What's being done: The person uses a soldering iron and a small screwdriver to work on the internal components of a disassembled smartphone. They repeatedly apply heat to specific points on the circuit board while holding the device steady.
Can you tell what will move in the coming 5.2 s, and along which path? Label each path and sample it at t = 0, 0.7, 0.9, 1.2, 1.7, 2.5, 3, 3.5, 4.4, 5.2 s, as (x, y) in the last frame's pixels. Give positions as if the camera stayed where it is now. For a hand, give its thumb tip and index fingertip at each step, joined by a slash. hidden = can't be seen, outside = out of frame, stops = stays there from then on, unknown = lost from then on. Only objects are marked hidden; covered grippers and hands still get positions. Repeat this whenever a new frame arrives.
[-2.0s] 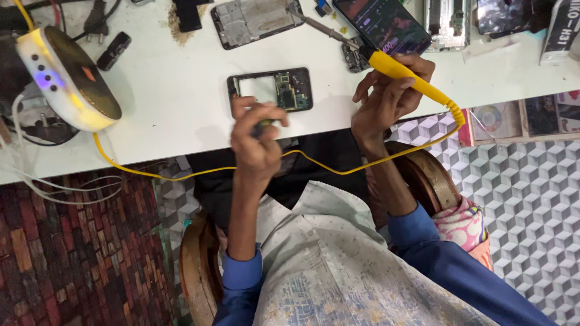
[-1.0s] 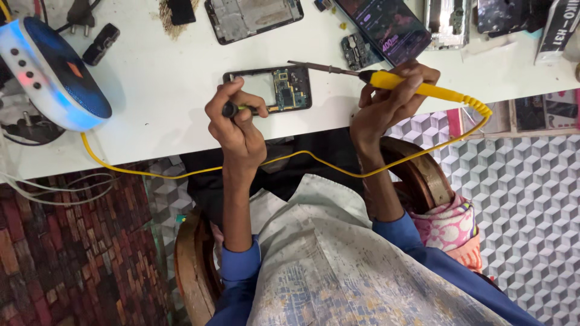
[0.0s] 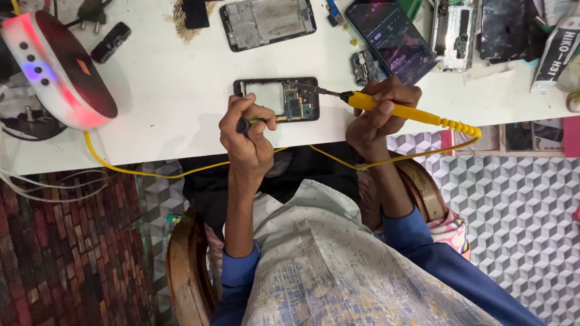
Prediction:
yellow soldering iron: (364, 101) (364, 96) (380, 80) (364, 53) (330, 44) (347, 53) (353, 58) (350, 65) (371, 82) (376, 107)
small black screwdriver: (246, 124) (250, 124) (252, 126) (246, 124) (243, 124) (266, 139) (265, 140) (263, 143) (266, 138) (261, 138)
opened phone with exposed circuit board: (276, 101) (279, 99) (279, 102) (278, 97) (278, 101) (285, 103) (291, 110) (291, 111) (292, 108) (283, 106)
left hand: (258, 119)/(249, 97) (260, 117)/(253, 96) (258, 114)/(252, 94) (258, 118)/(250, 96) (255, 123)/(246, 96) (270, 131)/(271, 113) (271, 131)/(267, 116) (276, 139)/(266, 121) (277, 130)/(272, 114) (271, 125)/(263, 112)
right hand: (389, 104)/(386, 94) (387, 94)/(384, 89) (368, 66)/(369, 68) (331, 51)/(339, 59) (300, 50)/(311, 61) (320, 67)/(319, 59) (321, 74)/(329, 63) (318, 76)/(330, 73) (348, 73)/(350, 77) (362, 87)/(365, 93)

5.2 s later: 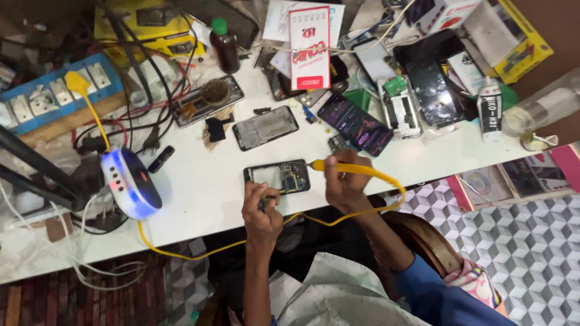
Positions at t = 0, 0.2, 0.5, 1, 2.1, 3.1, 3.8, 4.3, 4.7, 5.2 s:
yellow soldering iron: (343, 168) (341, 150) (315, 113) (260, 94) (252, 106) (355, 149) (370, 138) (361, 148) (342, 145) (340, 150)
small black screwdriver: (264, 204) (262, 201) (265, 203) (257, 204) (255, 206) (248, 201) (249, 194) (248, 193) (252, 191) (251, 199)
opened phone with exposed circuit board: (276, 178) (274, 176) (273, 178) (267, 175) (269, 175) (265, 169) (264, 167) (263, 166) (268, 165) (268, 169)
left hand: (270, 194)/(263, 184) (271, 192)/(263, 183) (268, 195)/(263, 184) (261, 198)/(254, 184) (264, 200)/(253, 192) (255, 192)/(243, 182) (259, 192)/(248, 175) (256, 189)/(245, 174) (258, 189)/(246, 174) (259, 194)/(246, 180)
right hand: (329, 156)/(333, 160) (353, 148)/(357, 145) (323, 115)/(329, 108) (259, 101)/(259, 93) (247, 110)/(247, 101) (379, 150)/(359, 144) (396, 145)/(370, 142) (382, 148)/(367, 145) (357, 140)/(348, 140) (359, 145)/(350, 143)

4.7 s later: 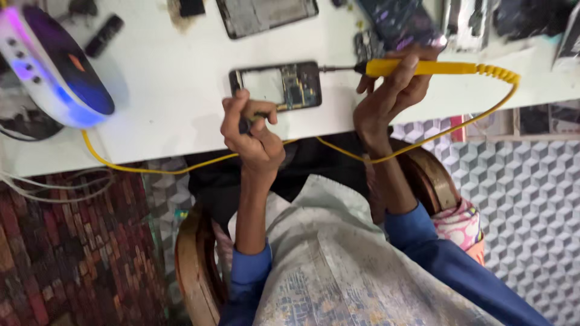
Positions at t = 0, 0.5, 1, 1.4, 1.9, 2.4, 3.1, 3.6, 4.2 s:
yellow soldering iron: (385, 68) (378, 75) (371, 80) (370, 88) (377, 72) (349, 18) (341, 24) (355, 21) (354, 49)
small black screwdriver: (248, 123) (246, 135) (244, 132) (241, 134) (246, 127) (249, 135) (256, 141) (249, 139) (253, 143)
opened phone with exposed circuit board: (275, 88) (276, 94) (276, 91) (274, 93) (275, 92) (281, 99) stops
left hand: (257, 121)/(242, 97) (258, 129)/(241, 105) (254, 127)/(239, 100) (251, 127)/(236, 101) (255, 127)/(236, 101) (262, 129)/(246, 101) (265, 131)/(251, 112) (263, 133)/(247, 113) (261, 135)/(245, 117)
right hand: (414, 65)/(395, 61) (412, 72)/(395, 65) (399, 76)/(384, 71) (394, 84)/(383, 77) (362, 62)/(357, 68) (315, 41)/(321, 29) (309, 41)/(317, 31) (327, 33)/(335, 32) (324, 57)/(330, 58)

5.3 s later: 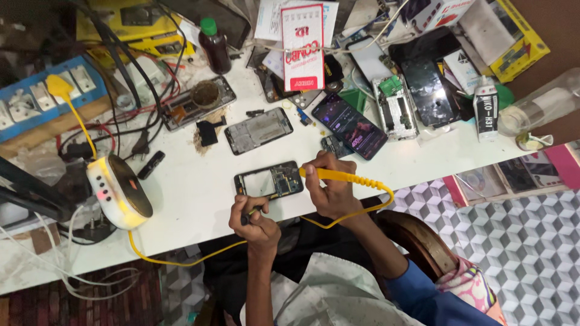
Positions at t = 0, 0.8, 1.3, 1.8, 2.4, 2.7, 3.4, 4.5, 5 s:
yellow soldering iron: (324, 174) (356, 167) (356, 168) (357, 169) (360, 174) (346, 182) (337, 176) (337, 177) (321, 167)
small black screwdriver: (249, 216) (250, 221) (252, 221) (258, 215) (239, 205) (231, 208) (246, 207) stops
left hand: (256, 210)/(244, 198) (258, 215)/(246, 204) (260, 218)/(247, 209) (265, 209)/(256, 196) (244, 196)/(235, 183) (240, 202)/(228, 187) (257, 198)/(246, 187) stops
right hand: (307, 163)/(311, 167) (370, 168)/(363, 164) (371, 169)/(366, 168) (367, 164)/(367, 170) (374, 169)/(373, 174) (359, 180)/(363, 177) (346, 177)/(350, 173) (336, 175)/(342, 175) (302, 168)/(309, 166)

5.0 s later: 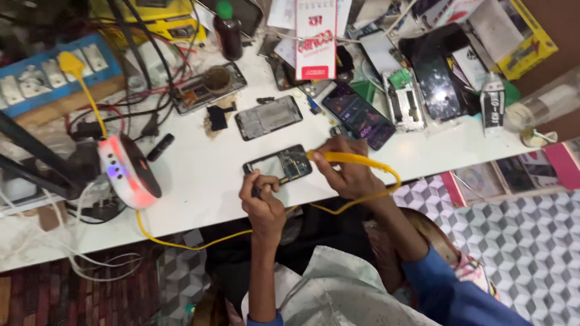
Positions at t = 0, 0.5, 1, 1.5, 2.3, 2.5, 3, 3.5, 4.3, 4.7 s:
yellow soldering iron: (333, 157) (313, 147) (312, 136) (315, 136) (332, 152) (327, 158) (333, 160) (340, 167) (281, 110) (255, 101)
small black screwdriver: (258, 191) (257, 193) (256, 192) (258, 195) (262, 195) (265, 196) (262, 194) (262, 199) (239, 204) (236, 203)
opened phone with exposed circuit board: (277, 168) (277, 170) (276, 170) (276, 171) (280, 172) (280, 176) (280, 172) (273, 173) (260, 170) (260, 170)
left hand: (267, 184)/(256, 174) (264, 186)/(254, 175) (265, 187)/(254, 175) (268, 188)/(257, 179) (271, 189)/(263, 178) (273, 190)/(264, 176) (273, 189)/(264, 176) (268, 191)/(264, 177) (248, 197)/(238, 187) (244, 198)/(235, 189)
right hand: (315, 157)/(321, 155) (291, 153)/(300, 144) (300, 141)/(304, 138) (302, 134)/(307, 133) (316, 146)/(319, 148) (312, 157)/(308, 151) (316, 150)/(323, 159) (328, 159)/(331, 162) (279, 119)/(280, 112) (259, 105)/(254, 99)

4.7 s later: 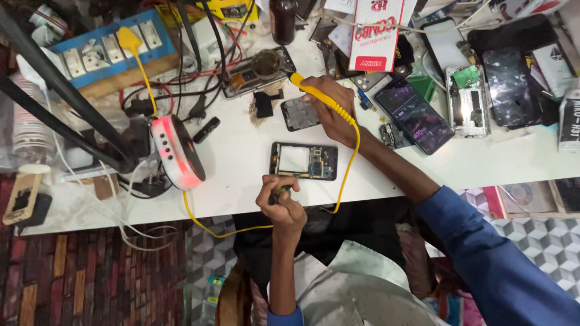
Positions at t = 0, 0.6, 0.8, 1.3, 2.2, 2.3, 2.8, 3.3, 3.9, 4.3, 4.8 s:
yellow soldering iron: (306, 87) (309, 89) (309, 89) (414, 142) (400, 151) (392, 156) (385, 159) (385, 161) (397, 165) (391, 166) (392, 163)
small black screwdriver: (276, 194) (275, 197) (277, 196) (283, 185) (297, 181) (296, 183) (297, 184) (297, 183) (300, 176) (278, 155) (274, 141)
opened phone with exposed circuit board: (304, 161) (304, 161) (304, 161) (309, 158) (321, 162) (320, 163) (319, 162) (319, 163) (329, 163) (324, 163) (324, 163)
left hand: (285, 189)/(276, 179) (284, 193)/(275, 183) (286, 192)/(277, 181) (293, 187)/(286, 171) (306, 181)/(297, 167) (304, 180)/(295, 165) (307, 183)/(298, 169) (306, 185)/(301, 172) (304, 194)/(321, 178) (281, 185)/(301, 152) (265, 177)/(284, 146)
right hand: (310, 92)/(305, 84) (309, 92)/(304, 84) (312, 92)/(305, 84) (428, 156)/(419, 140) (425, 150)/(414, 151) (414, 153)/(405, 154) (405, 157)/(396, 157) (404, 158)/(395, 159) stops

